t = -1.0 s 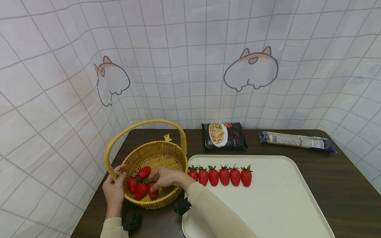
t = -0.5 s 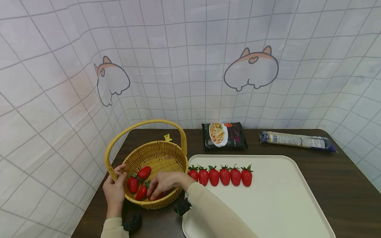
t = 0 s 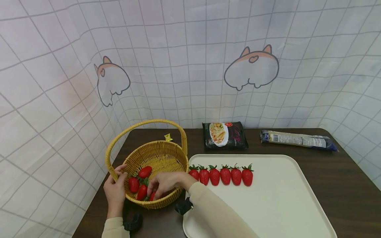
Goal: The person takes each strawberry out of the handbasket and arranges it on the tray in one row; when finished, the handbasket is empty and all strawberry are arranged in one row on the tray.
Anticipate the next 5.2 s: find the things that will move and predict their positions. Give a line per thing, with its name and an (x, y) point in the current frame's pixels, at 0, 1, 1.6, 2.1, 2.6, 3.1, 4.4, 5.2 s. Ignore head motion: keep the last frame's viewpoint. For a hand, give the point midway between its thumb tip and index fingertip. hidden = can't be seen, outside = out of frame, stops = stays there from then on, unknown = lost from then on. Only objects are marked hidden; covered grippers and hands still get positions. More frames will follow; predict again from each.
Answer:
red strawberry: (154, 196) (165, 177) (184, 170) (206, 167) (225, 163) (248, 160) (263, 175) (258, 177)
right hand: (153, 194) (161, 172) (181, 165) (201, 161) (219, 155) (242, 152) (257, 168) (254, 171)

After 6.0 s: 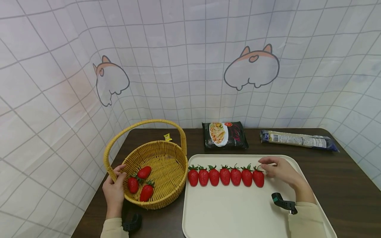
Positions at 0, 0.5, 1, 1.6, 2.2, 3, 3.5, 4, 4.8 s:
right hand: (256, 162) (250, 151) (211, 160) (176, 167) (160, 174) (151, 182) (148, 190) (148, 193) (151, 194)

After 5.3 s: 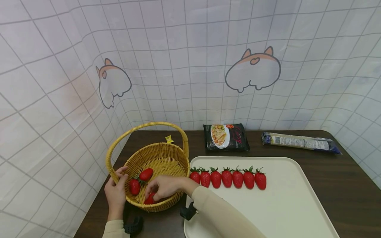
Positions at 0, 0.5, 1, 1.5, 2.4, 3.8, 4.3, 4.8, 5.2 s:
red strawberry: (151, 198) (151, 186) (171, 179) (198, 168) (233, 155) (273, 157) (278, 163) (277, 175) (274, 178)
right hand: (153, 195) (152, 184) (170, 174) (198, 162) (233, 148) (268, 150) (272, 156) (270, 169) (268, 170)

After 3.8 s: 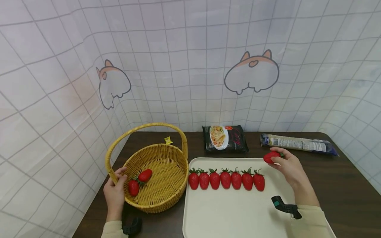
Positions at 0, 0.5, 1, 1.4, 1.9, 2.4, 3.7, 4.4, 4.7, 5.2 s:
red strawberry: (271, 158) (277, 164) (275, 177) (273, 179) (272, 178) (270, 180) hidden (269, 179) stops
right hand: (266, 151) (270, 158) (268, 170) (266, 172) (266, 171) (264, 173) (240, 157) (187, 167) (176, 168) (159, 175)

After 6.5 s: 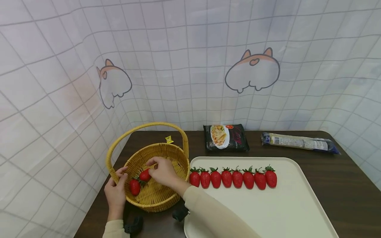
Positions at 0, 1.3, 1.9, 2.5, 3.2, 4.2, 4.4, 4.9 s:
red strawberry: (146, 175) (144, 183) (143, 193) (144, 195) (144, 196) (154, 177) (159, 174) (168, 170)
right hand: (149, 165) (141, 180) (143, 189) (143, 193) (143, 195) (153, 175) (159, 171) (169, 167)

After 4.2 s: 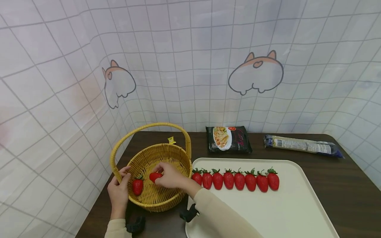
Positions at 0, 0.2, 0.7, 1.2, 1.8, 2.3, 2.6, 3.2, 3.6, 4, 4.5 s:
red strawberry: (156, 177) (162, 174) (170, 170) (182, 168) (208, 167) (231, 159) (246, 159) (278, 154) (289, 155) (291, 162) (292, 171)
right hand: (156, 175) (161, 172) (171, 167) (184, 163) (207, 160) (232, 150) (245, 150) (277, 147) (286, 148) (285, 156) (287, 162)

